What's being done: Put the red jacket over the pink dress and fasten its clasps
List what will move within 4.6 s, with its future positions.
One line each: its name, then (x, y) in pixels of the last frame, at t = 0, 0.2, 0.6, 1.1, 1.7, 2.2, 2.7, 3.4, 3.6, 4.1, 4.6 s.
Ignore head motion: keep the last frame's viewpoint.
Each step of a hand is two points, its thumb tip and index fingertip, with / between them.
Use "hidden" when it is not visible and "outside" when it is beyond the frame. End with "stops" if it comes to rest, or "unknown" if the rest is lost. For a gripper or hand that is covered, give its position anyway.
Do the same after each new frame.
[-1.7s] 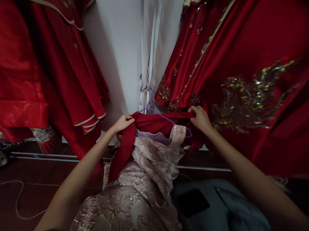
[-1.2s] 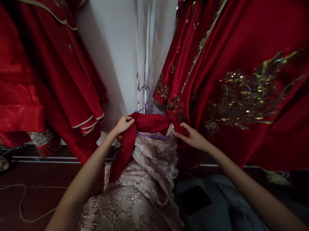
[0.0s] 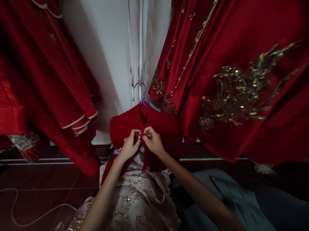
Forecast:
red jacket with jeweled clasps: (144, 130) (144, 132) (143, 133) (144, 132) (144, 132) (144, 131) (144, 134) (142, 133) (143, 135) stops
left hand: (142, 139)/(142, 133) (136, 138)/(132, 132) (139, 140)/(138, 137) (141, 142)/(142, 140) (142, 141)/(143, 142) (145, 139)/(146, 137) (137, 156)/(133, 148) (148, 156)/(148, 144) (157, 157)/(153, 141) (129, 149)/(126, 146) (130, 148)/(127, 144)
right hand: (145, 137)/(146, 135) (145, 135)/(147, 134) (144, 139)/(144, 134) (144, 138)/(144, 134) (144, 140)/(146, 135) (146, 138)/(148, 130) (152, 162)/(151, 146) (172, 140)/(171, 139) (169, 140)/(167, 140) (140, 149)/(137, 146) (133, 145)/(131, 142)

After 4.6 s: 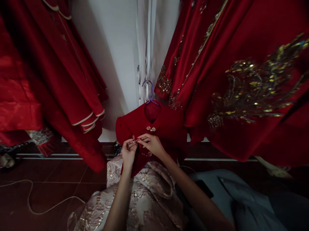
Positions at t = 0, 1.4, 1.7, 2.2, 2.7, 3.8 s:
left hand: (137, 145)/(134, 141) (137, 143)/(135, 140) (137, 143)/(135, 140) (142, 163)/(145, 159) (144, 161)/(146, 158) (142, 157)/(144, 155)
right hand: (139, 142)/(138, 139) (140, 139)/(138, 137) (141, 139)/(138, 135) (154, 159)/(153, 154) (154, 158)/(157, 156) (146, 152)/(148, 151)

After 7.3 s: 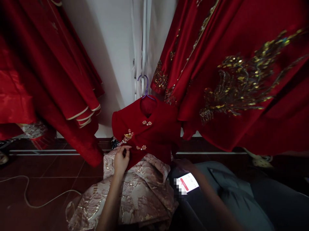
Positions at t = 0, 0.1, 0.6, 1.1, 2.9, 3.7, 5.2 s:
red jacket with jeweled clasps: (146, 133) (145, 133) (146, 131) (146, 132) (146, 134) (149, 136) (142, 111)
left hand: (128, 151)/(131, 148) (130, 151)/(133, 148) (141, 153)/(141, 150) (143, 152)/(140, 151) (127, 133)/(128, 134) (146, 126)/(146, 124) (114, 110)/(115, 107)

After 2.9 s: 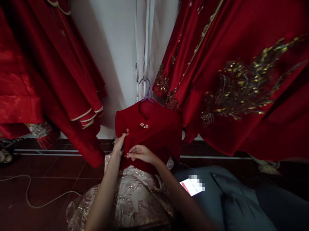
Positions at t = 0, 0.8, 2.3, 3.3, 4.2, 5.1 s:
red jacket with jeweled clasps: (147, 135) (150, 137) (144, 114) (116, 147) stops
pink brocade dress: (135, 196) (135, 196) (135, 196) (141, 170) (138, 174) (144, 172)
left hand: (129, 134)/(130, 135) (148, 128)/(147, 126) (117, 112)/(118, 108) unknown
right hand: (129, 157)/(130, 154) (137, 161)/(137, 157) (157, 112)/(166, 112) (173, 118)/(172, 122) (185, 135)/(183, 133) (200, 117)/(198, 115)

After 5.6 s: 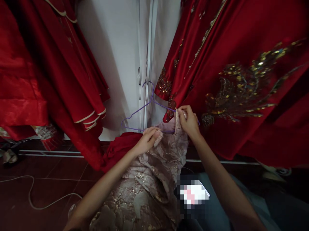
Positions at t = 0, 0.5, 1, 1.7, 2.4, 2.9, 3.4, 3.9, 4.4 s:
red jacket with jeweled clasps: (120, 148) (120, 148) (120, 148) (120, 152) (129, 133) (121, 134) (117, 133) (133, 120) (134, 120)
pink brocade dress: (147, 178) (143, 178) (142, 175) (142, 174) (145, 173) (139, 176) stops
left hand: (157, 134)/(161, 132) (118, 127)/(119, 127) (122, 121)/(124, 121) (118, 142)/(116, 142) (137, 107)/(136, 108) (130, 109)/(127, 113) (124, 110)/(126, 112) (126, 113)/(127, 115) (127, 113)/(129, 115)
right hand: (179, 111)/(178, 110) (179, 111)/(178, 111) (179, 112)/(178, 112) (177, 113)/(176, 113) (170, 120)/(173, 123) (154, 128)/(156, 127) (150, 131)/(147, 131) (168, 112)/(165, 108) (170, 106)/(168, 106)

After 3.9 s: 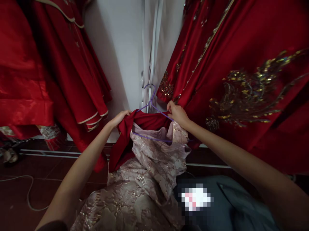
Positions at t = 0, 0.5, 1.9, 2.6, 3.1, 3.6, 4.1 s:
red jacket with jeweled clasps: (138, 122) (138, 122) (144, 124) (145, 124) (146, 122) (152, 125) (152, 131)
left hand: (129, 115)/(130, 117) (130, 115)/(131, 117) (135, 121)/(134, 124) (138, 122)/(136, 124) (134, 127)/(133, 125) (146, 126)/(146, 123) (147, 136)/(144, 133)
right hand: (170, 115)/(167, 110) (171, 109)/(170, 109) (200, 125)/(200, 123) (187, 125)/(191, 127) (151, 135)/(154, 133) (158, 134)/(159, 131) (153, 137)/(153, 132)

